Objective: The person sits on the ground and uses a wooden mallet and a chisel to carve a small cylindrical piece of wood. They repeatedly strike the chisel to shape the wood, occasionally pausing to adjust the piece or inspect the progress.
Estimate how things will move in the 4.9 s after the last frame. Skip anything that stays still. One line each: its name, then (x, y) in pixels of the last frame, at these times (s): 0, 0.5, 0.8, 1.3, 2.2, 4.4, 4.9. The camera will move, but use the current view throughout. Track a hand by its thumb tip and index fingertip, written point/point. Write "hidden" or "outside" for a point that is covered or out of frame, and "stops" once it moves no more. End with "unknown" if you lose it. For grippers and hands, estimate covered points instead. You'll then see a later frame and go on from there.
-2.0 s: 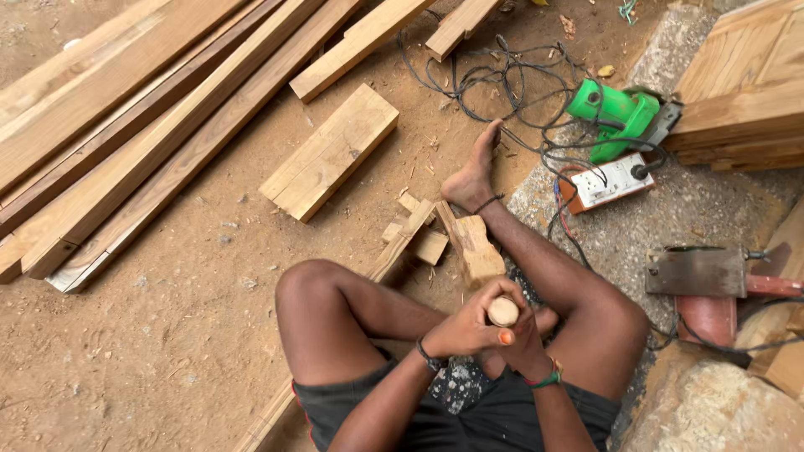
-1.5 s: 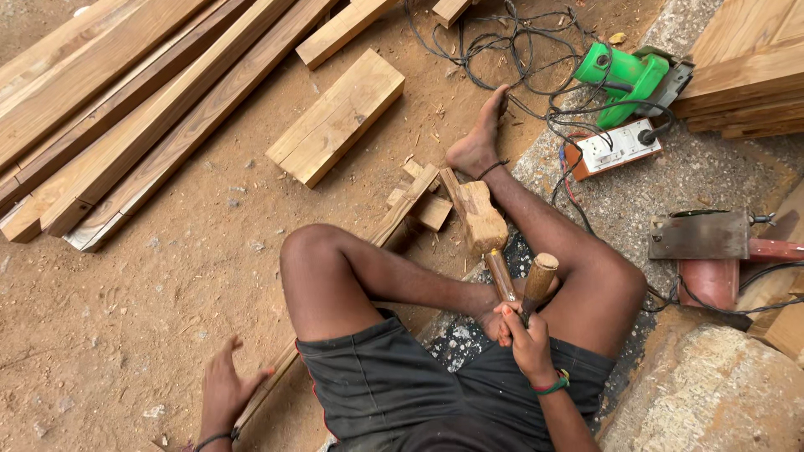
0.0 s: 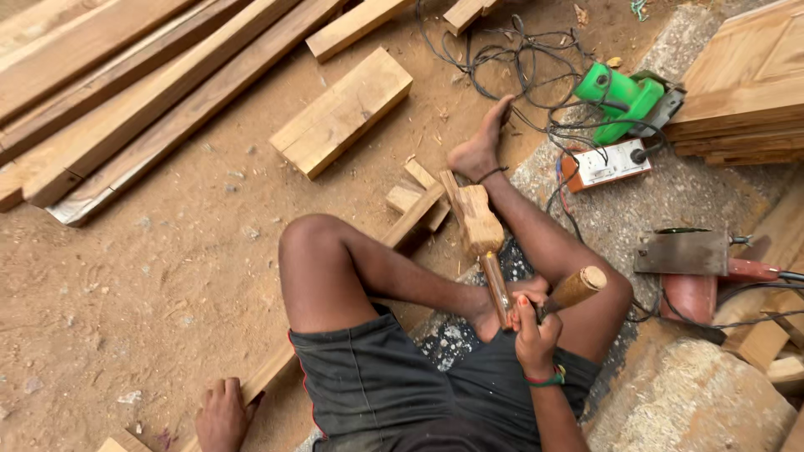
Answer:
wooden-handled chisel: (565, 295) (519, 264) (455, 247) (446, 217) (444, 208) (442, 213) (428, 200)
wooden mallet: (482, 234) (482, 234) (482, 234) (491, 252) (492, 259) hidden (484, 211)
long notched wooden plank: (266, 374) (263, 391) stops
left hand: (261, 396)/(234, 385) (256, 363)/(226, 350) (398, 276)/(388, 231) (462, 231)/(462, 217) (461, 221)/(452, 213) (459, 228)/(455, 215) (455, 233)/(456, 215)
right hand: (520, 296)/(512, 295) (490, 278)/(477, 275) (441, 268)/(432, 264) (496, 277)/(503, 267) (486, 303)/(507, 302) unknown

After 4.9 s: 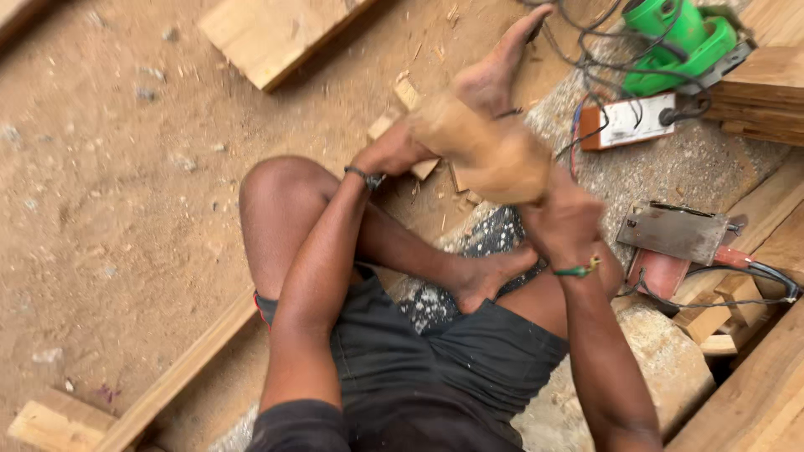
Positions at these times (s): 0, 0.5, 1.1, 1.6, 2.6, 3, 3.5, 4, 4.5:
wooden-handled chisel: (417, 124) (400, 105) (449, 105) (446, 96) (443, 100) (446, 103) (441, 99) (444, 75) (459, 182)
wooden mallet: (496, 161) (594, 216) (693, 227) (692, 221) (702, 225) (751, 158) (551, 145) (472, 184) (481, 190)
left hand: (446, 170)/(448, 145) (437, 124)/(423, 118) (472, 121)/(459, 112) (468, 116)/(457, 106) (466, 120)/(454, 110) (469, 123)/(459, 111) (462, 115)/(452, 102) (465, 80)/(450, 71) (483, 198)/(470, 187)
right hand: (533, 186)/(552, 180) (525, 253)/(546, 246) (579, 235)/(606, 231) (584, 234)/(610, 232) (611, 229)/(662, 229) (562, 135)/(593, 118) (514, 204)/(535, 194) (458, 223)/(467, 220) (433, 205)/(451, 180)

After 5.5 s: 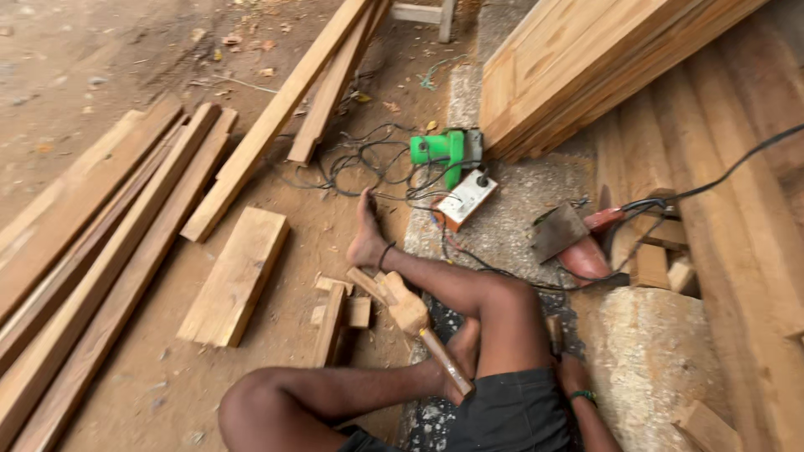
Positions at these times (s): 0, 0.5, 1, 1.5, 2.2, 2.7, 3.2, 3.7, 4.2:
long notched wooden plank: (329, 333) (236, 357) (245, 315) (348, 301) (367, 285) (362, 240) (361, 130) (319, 67) (319, 92)
left hand: (330, 418)/(312, 417) outside (213, 384)/(217, 385) (303, 369)/(281, 339) outside (320, 436)/(302, 435) (329, 290)/(322, 289) (279, 146)/(263, 140) (209, 373)/(181, 377)
right hand: (351, 239)/(371, 191) (459, 275)/(483, 253) (363, 390)/(353, 354) (355, 309)/(359, 305) (393, 247)/(396, 246) (382, 235)/(384, 237) (413, 118)/(407, 124) (413, 115)/(415, 115) (359, 182)/(360, 183)

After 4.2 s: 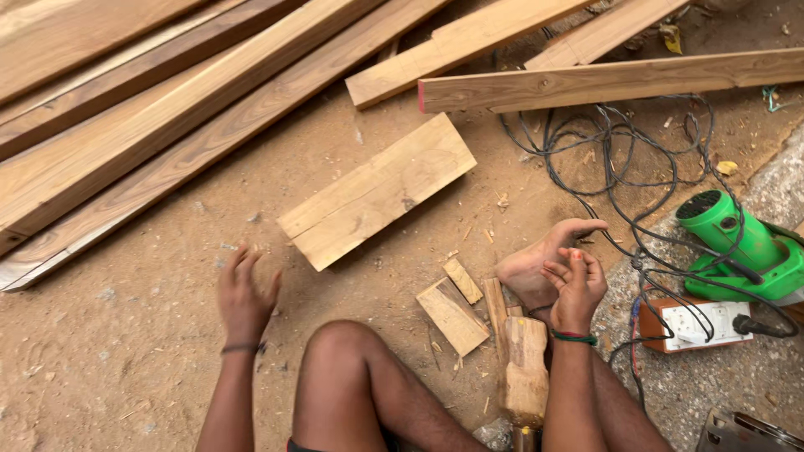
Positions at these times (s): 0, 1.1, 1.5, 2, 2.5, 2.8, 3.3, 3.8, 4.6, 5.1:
long wooden beam with saw-cut end: (188, 107) (201, 92) (203, 128) (203, 128) (203, 128) (203, 128) (207, 102) (222, 267) (213, 357) (260, 348)
left hand: (277, 276)/(254, 259) (150, 442)/outside (154, 445)/outside (145, 438)/(95, 450) (143, 438)/(93, 449) (144, 436)/(94, 448) (147, 434)/(101, 447) (128, 393)/(91, 400) outside outside
right hand: (577, 252)/(572, 249) (169, 181)/(127, 120) (194, 204)/(177, 149) (149, 218)/(130, 186) (121, 235)/(95, 186) (72, 266)/(56, 173) (168, 188)/(120, 168) (192, 392)/(125, 373) outside outside

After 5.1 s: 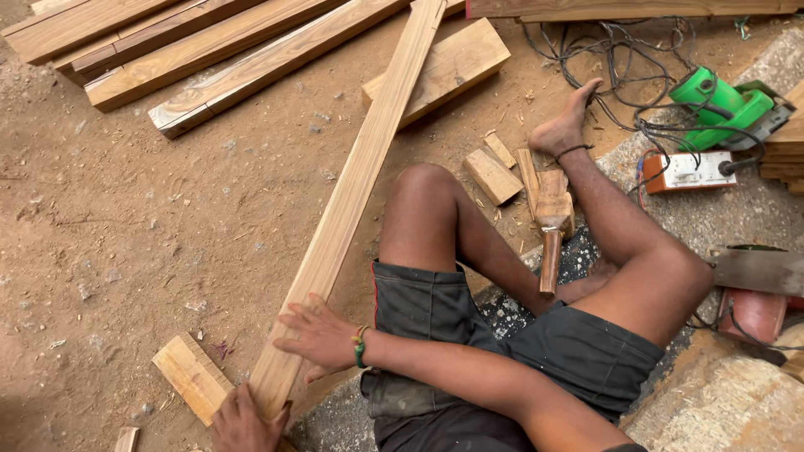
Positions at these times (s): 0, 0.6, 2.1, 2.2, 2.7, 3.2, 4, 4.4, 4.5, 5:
wooden-handled chisel: hidden hidden hidden hidden (733, 366) (578, 235) (498, 162) (492, 182) (487, 177) (498, 163)
wooden mallet: (553, 211) (553, 211) (553, 211) (553, 211) (553, 211) (553, 211) (522, 228) (509, 244) (508, 244) (569, 241)
long wooden beam with saw-cut end: (342, 213) (320, 214) (310, 329) (279, 341) (287, 335) (270, 282) stops
left hand: (284, 408)/(239, 386) (305, 274)/(255, 246) (321, 308)/(310, 289) (325, 311)/(313, 292) (328, 307)/(317, 290) (363, 195)/(354, 177) (504, 176)/(504, 168) (493, 194)/(497, 184) (491, 193)/(495, 184) (507, 182)/(498, 177)
right hand: (314, 375)/(280, 343) (461, 314)/(465, 289) (588, 410)/(585, 401) (592, 399)/(587, 391) (676, 350)/(683, 359) (538, 243)/(546, 253) (503, 248)/(537, 239) (490, 279)/(506, 281) (491, 279)/(507, 276) (529, 276)/(544, 274)

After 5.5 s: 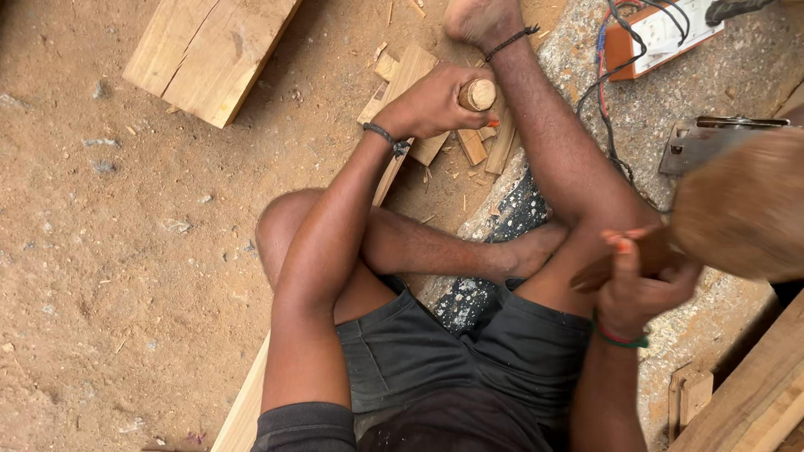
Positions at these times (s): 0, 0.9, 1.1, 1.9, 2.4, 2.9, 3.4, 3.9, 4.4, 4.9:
wooden-handled chisel: (476, 95) (483, 107) (479, 113) (475, 110) (460, 105) (470, 111) (474, 110) (449, 99) (480, 120) (470, 118)
wooden mallet: (729, 216) (725, 231) (710, 221) (717, 223) (750, 171) (778, 249) (770, 245) (744, 159) (734, 207) (665, 194)
left hand: (498, 126)/(498, 82) (494, 141)/(501, 92) (490, 145)/(498, 98) (485, 141)/(493, 101) (472, 137)/(474, 114) (480, 143)/(490, 94) (484, 139)/(493, 90) (465, 132)/(470, 103) (484, 149)/(499, 98) (476, 150)/(489, 110)
right hand: (635, 235)/(672, 222) (636, 207)/(694, 192) (619, 206)/(642, 204) (601, 198)/(656, 191) (614, 189)/(651, 179) (703, 208)/(756, 199) (667, 199)/(728, 189) (602, 190)/(647, 178) (603, 223)/(655, 215) (578, 225)/(661, 238)

